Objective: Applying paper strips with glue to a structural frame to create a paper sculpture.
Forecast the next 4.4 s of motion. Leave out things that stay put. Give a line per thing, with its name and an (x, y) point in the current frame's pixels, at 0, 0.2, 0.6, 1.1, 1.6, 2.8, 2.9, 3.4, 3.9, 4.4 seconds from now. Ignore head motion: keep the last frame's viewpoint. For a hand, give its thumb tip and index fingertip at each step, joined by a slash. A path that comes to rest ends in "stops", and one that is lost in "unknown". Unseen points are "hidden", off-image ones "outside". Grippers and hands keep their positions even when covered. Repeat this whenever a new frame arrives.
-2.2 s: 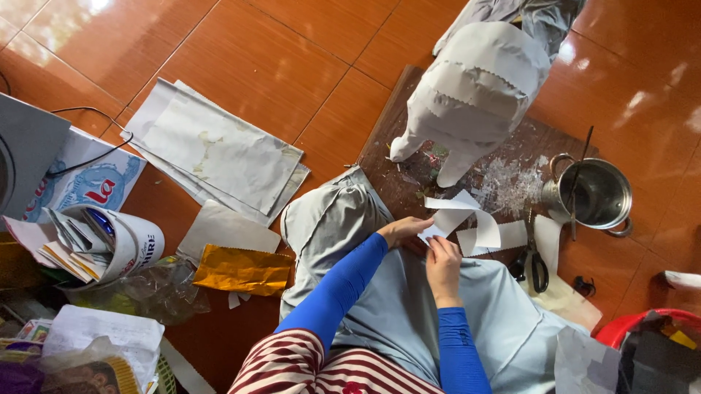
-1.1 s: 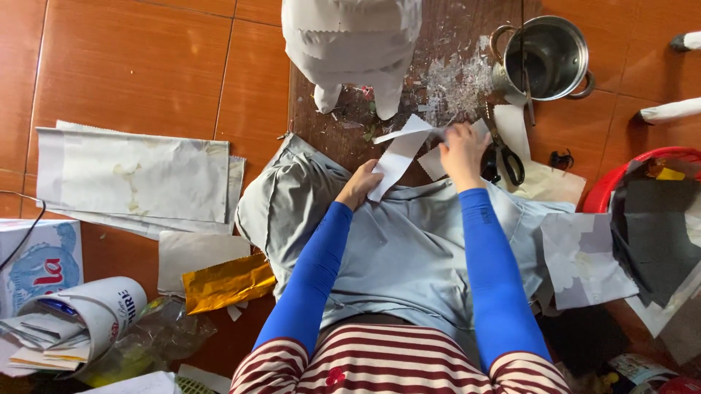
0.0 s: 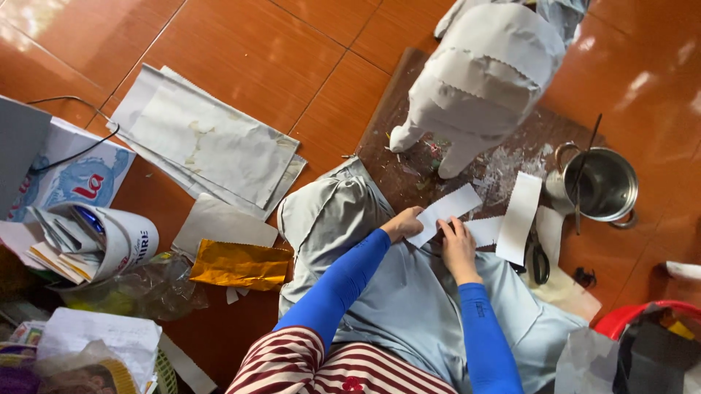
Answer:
thin glue applicator stick: (577, 206) (577, 206) (577, 206) (577, 206) (577, 206) (587, 221) (577, 223) (558, 218) (534, 236) (475, 219)
right hand: (444, 239)/(440, 219) (443, 240)/(440, 220) (448, 239)/(455, 218) (447, 239)/(455, 218) (502, 220)/(515, 204) (583, 249)/(589, 234) (572, 255)/(576, 239) (544, 260)/(549, 250) (536, 243)/(533, 236) (482, 248)/(484, 235)

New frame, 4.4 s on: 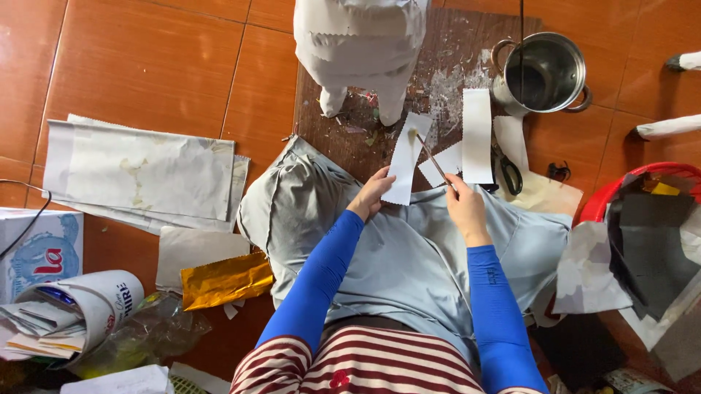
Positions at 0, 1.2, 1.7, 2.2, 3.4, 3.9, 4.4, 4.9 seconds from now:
white paper strip with serrated ends: (405, 159) (411, 149) (410, 149) (407, 154) (404, 166) (396, 166) (395, 173) (399, 174)
thin glue applicator stick: (433, 162) (425, 221) (441, 212) (443, 162) (494, 161) (550, 125) stops
left hand: (395, 177)/(398, 167) (396, 166)/(407, 167) (395, 164)/(407, 164) (393, 170)/(404, 170) (393, 183)/(401, 180) (390, 182)/(395, 179) (394, 187)/(397, 186) (396, 188)/(400, 185)
right hand: (449, 188)/(447, 174) (454, 250)/(447, 238) (468, 254)/(463, 234) (459, 198)/(454, 175) (487, 160)/(494, 147) (514, 160)/(512, 164) (392, 231)/(390, 216) (398, 231)/(397, 218)

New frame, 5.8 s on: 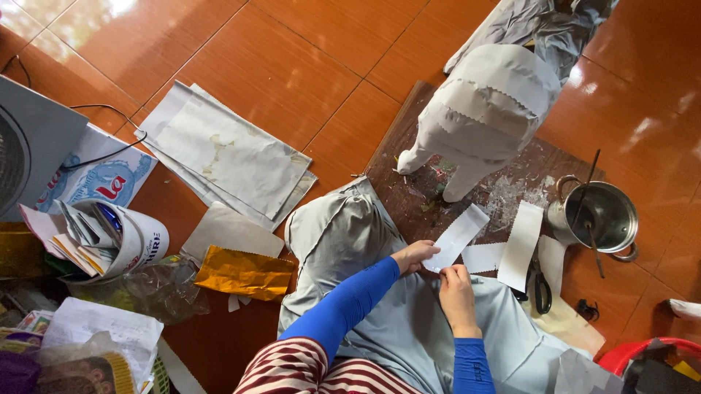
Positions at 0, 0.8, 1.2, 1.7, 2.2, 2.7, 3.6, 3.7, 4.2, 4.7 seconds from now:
white paper strip with serrated ends: (456, 238) (463, 234) (433, 228) (430, 226) (436, 231) (447, 280) (459, 289) (454, 289) (466, 260) (522, 127)
paper-covered bamboo animal sculpture: (502, 77) (502, 77) (502, 77) (512, 81) (490, 81) (489, 126) (507, 106) stops
left hand: (441, 248)/(443, 250) (448, 256)/(450, 246) (429, 219)/(429, 221) (424, 213)/(425, 213) (433, 219)/(433, 220) (443, 271)/(447, 269) (459, 295)/(468, 288) (458, 290)/(467, 284) (429, 243)/(433, 237) (446, 89)/(445, 41)
right hand: (441, 274)/(442, 272) (461, 262)/(463, 257) (477, 199)/(508, 178) (448, 186)/(471, 171) (455, 181)/(473, 166) (437, 225)/(442, 222) (495, 313)/(469, 277) (469, 322)/(459, 285) (518, 294)/(510, 295) (610, 156)/(653, 129)

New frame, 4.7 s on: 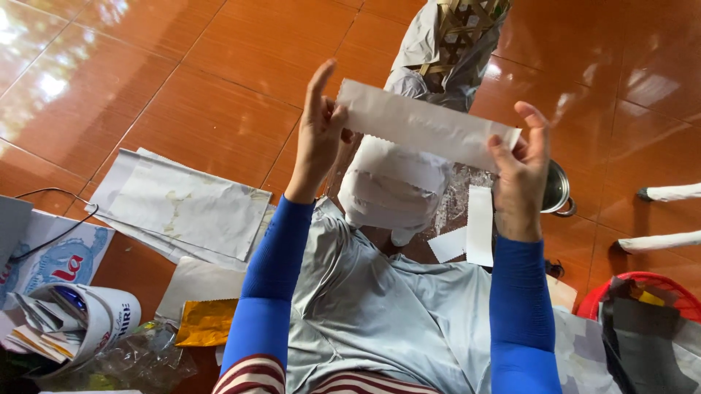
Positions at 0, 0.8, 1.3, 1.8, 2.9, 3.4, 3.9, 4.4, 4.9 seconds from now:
white paper strip with serrated ends: (427, 125) (410, 122) stops
left hand: (345, 106)/(332, 66) (352, 135)/(361, 113) (353, 126)/(363, 111) (354, 130)/(361, 114) (347, 139)/(359, 120) (350, 140)/(360, 121) (328, 164)/(331, 156) (335, 190)/(340, 189) (341, 191)/(342, 192)
right hand: (491, 136)/(518, 107) (450, 148)/(467, 129) (454, 160)/(459, 151) (454, 157)/(454, 141) (445, 174)/(448, 149) (443, 180)/(444, 157) (432, 217)/(424, 213) (406, 241)/(402, 239) (406, 242)/(401, 238)

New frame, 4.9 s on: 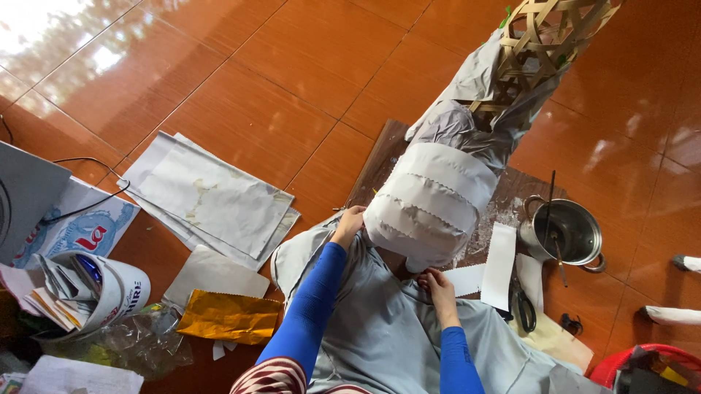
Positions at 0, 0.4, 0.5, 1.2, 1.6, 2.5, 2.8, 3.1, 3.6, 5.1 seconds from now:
left hand: (371, 209)/(371, 210) (373, 211)/(372, 211) (374, 213)/(373, 212) (375, 216)/(374, 213) (374, 216)/(373, 213) (375, 216)/(374, 214) (375, 217)/(374, 214) (381, 225)/(381, 218) (380, 226)/(380, 217) (376, 229)/(379, 223)

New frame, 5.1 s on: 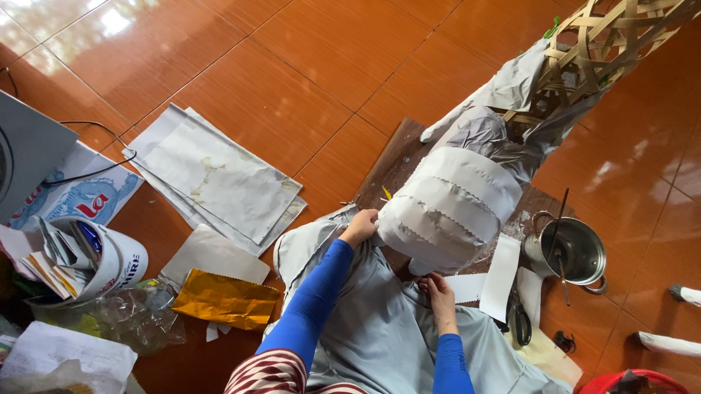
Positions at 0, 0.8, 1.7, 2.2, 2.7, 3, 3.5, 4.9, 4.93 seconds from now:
left hand: (380, 225)/(384, 219) (379, 223)/(383, 220) (377, 250)/(388, 228) stops

